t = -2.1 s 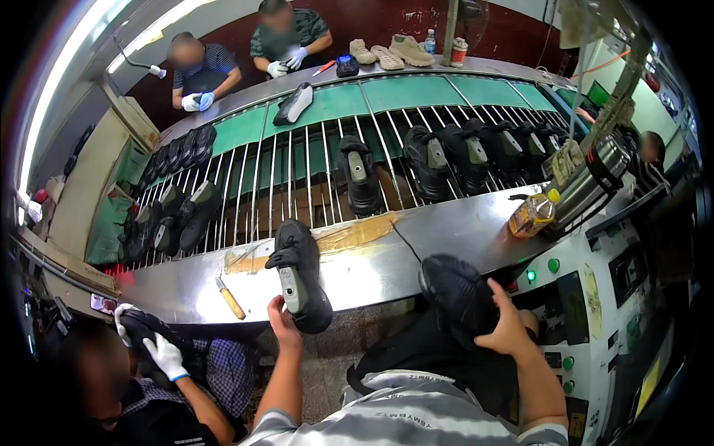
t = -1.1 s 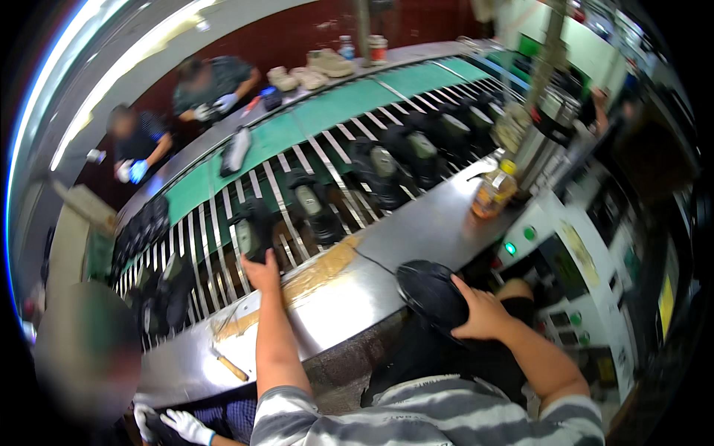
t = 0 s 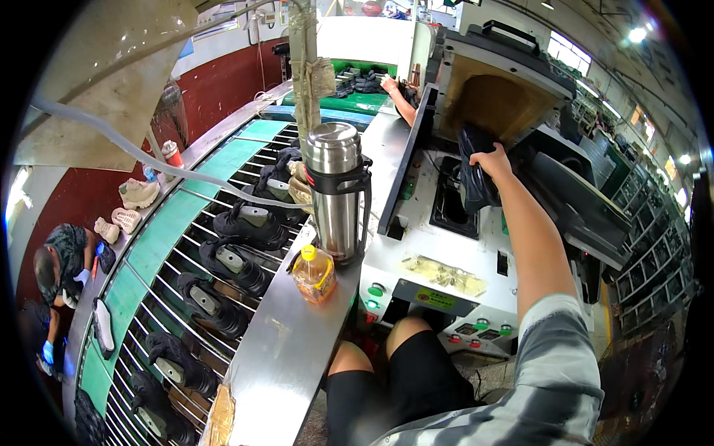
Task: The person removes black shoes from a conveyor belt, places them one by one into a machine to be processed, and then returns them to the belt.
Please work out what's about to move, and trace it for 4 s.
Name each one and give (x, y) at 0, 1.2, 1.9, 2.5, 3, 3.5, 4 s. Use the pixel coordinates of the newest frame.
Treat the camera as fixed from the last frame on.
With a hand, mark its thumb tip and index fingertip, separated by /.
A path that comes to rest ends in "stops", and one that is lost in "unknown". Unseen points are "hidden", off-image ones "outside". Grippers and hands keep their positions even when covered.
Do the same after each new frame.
black shoe on green last: (477, 167) (463, 187) hidden hidden hidden hidden hidden
black shoe on green last: hidden (566, 218) (576, 231) (499, 310) outside outside (153, 441)
left hand: (239, 445)/outside (365, 288)/(365, 282) (257, 443)/(258, 441) outside/(382, 416) outside outside (157, 440)/(149, 444)
right hand: (477, 162)/(498, 144) (552, 239)/(562, 220) (570, 236)/(587, 234) (516, 330)/(488, 313) outside/(333, 438) (406, 346)/(405, 345) (432, 336)/(435, 338)

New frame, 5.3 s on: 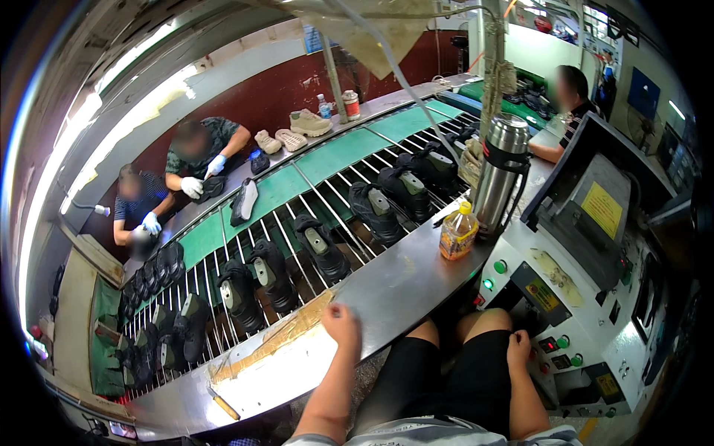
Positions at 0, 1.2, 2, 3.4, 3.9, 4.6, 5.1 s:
black shoe on green last: hidden hidden hidden (582, 222) (601, 236) (325, 293) (324, 252)
left hand: (345, 304)/(336, 305) (389, 315)/(386, 316) (389, 316)/(387, 317) (391, 313)/(388, 314) (409, 313)/(403, 305) (348, 325)/(315, 307) (341, 262)/(312, 252)
right hand: (514, 335)/(515, 336) (511, 334)/(512, 336) (513, 335)/(514, 337) (587, 204)/(609, 206) (578, 249)/(596, 247) (388, 325)/(385, 315) (420, 332)/(420, 328)

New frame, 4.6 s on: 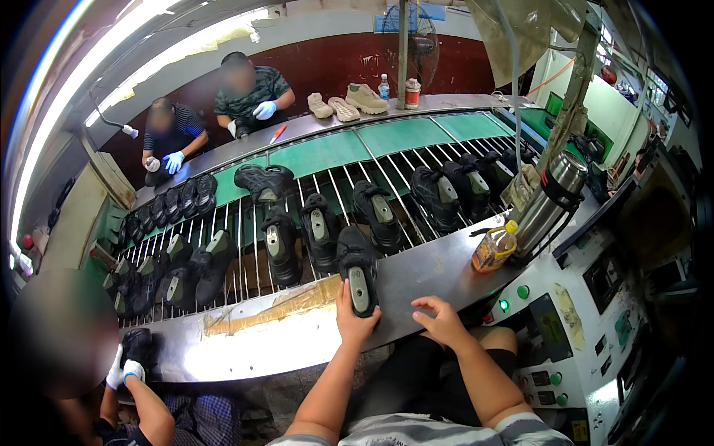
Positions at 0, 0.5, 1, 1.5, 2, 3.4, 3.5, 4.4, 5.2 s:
black shoe on green last: (357, 268) (363, 228) (360, 215) (377, 217) stops
black shoe on green last: (263, 182) (263, 182) (263, 182) (264, 179) (266, 184) (259, 204) (278, 233) (648, 379) (649, 363)
left hand: (374, 306)/(346, 280) (379, 242)/(353, 224) (382, 235)/(353, 213) (273, 193)/(271, 197) (257, 205)/(250, 196) (186, 206)/(197, 212) (206, 214)/(218, 220) (424, 354)/(430, 360) (503, 394)/(504, 394)
right hand: (415, 315)/(414, 304) (436, 330)/(436, 325) (369, 279)/(372, 276) (368, 271)/(372, 270) (366, 273)/(371, 272) (345, 272)/(343, 275) (352, 277)/(338, 287) unknown

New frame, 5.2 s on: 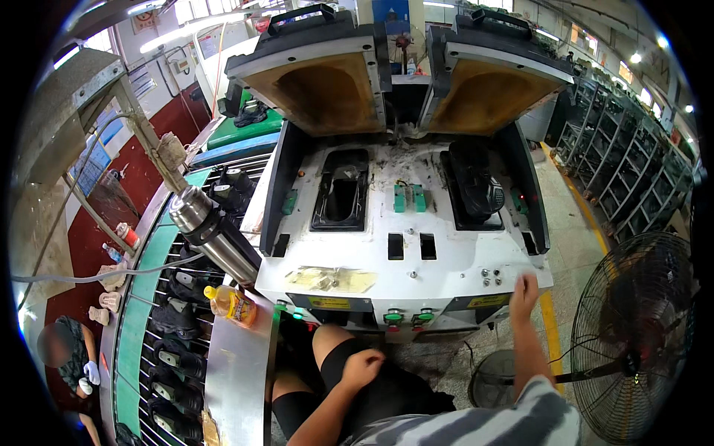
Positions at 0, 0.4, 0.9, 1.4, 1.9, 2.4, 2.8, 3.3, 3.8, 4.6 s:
black shoe on green last: hidden hidden hidden hidden hidden hidden (184, 445) (184, 445) (179, 444) (224, 432)
left hand: (379, 361)/(382, 358) (426, 324)/(425, 327) (326, 372)/(326, 372) (322, 371)/(322, 368) (354, 344)/(351, 337) (350, 347)/(341, 339) (354, 349)/(348, 344) (275, 419)/(275, 416) outside outside
right hand: (518, 279)/(518, 280) (519, 308)/(515, 314) (284, 267)/(286, 268) (356, 169)/(363, 161) (368, 170)/(368, 165) (341, 237)/(341, 221) (337, 337)/(336, 331) (311, 375)/(308, 371) (192, 437)/(191, 417) (255, 416)/(237, 413)

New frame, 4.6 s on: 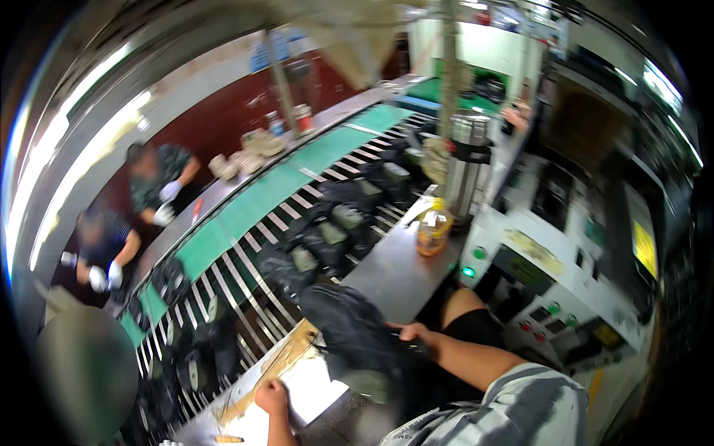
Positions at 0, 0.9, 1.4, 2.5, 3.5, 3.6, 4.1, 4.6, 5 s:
black shoe on green last: hidden hidden hidden (634, 246) (646, 280) (635, 305) (365, 324) (304, 322) (280, 297)
black shoe on green last: (357, 340) (552, 190) (558, 186) (556, 189) hidden hidden hidden hidden hidden
left hand: (273, 383)/(274, 388) (408, 317)/(405, 325) (415, 301)/(413, 306) (463, 282)/(452, 275) (459, 327)/(458, 326) (469, 335)/(466, 328) (380, 399)/(355, 361) (328, 338)/(290, 336) (300, 301)/(267, 304)
right hand: (406, 338)/(372, 328) (550, 183)/(567, 176) (543, 206)/(561, 190) (610, 251)/(618, 241) (627, 290)/(636, 292) (613, 305)/(616, 307) (415, 380)/(398, 346) (448, 337)/(447, 333) (471, 319)/(473, 319)

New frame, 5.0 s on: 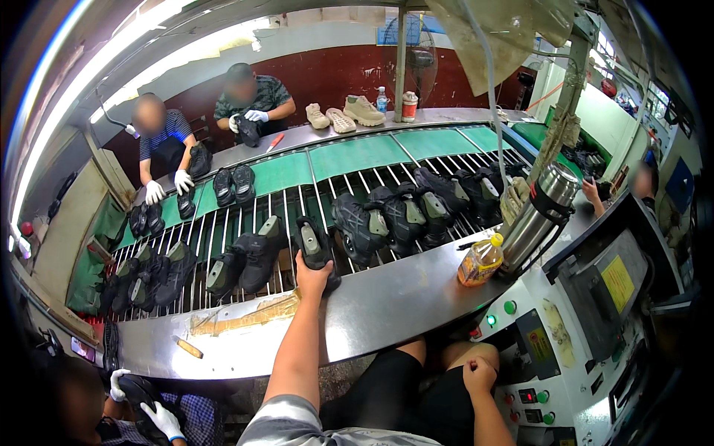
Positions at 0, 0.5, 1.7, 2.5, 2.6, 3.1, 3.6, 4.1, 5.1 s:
black shoe on green last: (315, 251) (323, 234) (329, 234) stops
left hand: (331, 263)/(299, 250) (336, 261)/(307, 242) (354, 294)/(346, 285) (350, 296)/(343, 286) stops
right hand: (469, 363)/(471, 364) (458, 351)/(459, 352) (469, 352)/(470, 351) (450, 353)/(453, 351) (452, 352)/(454, 350) (456, 354)/(458, 353) stops

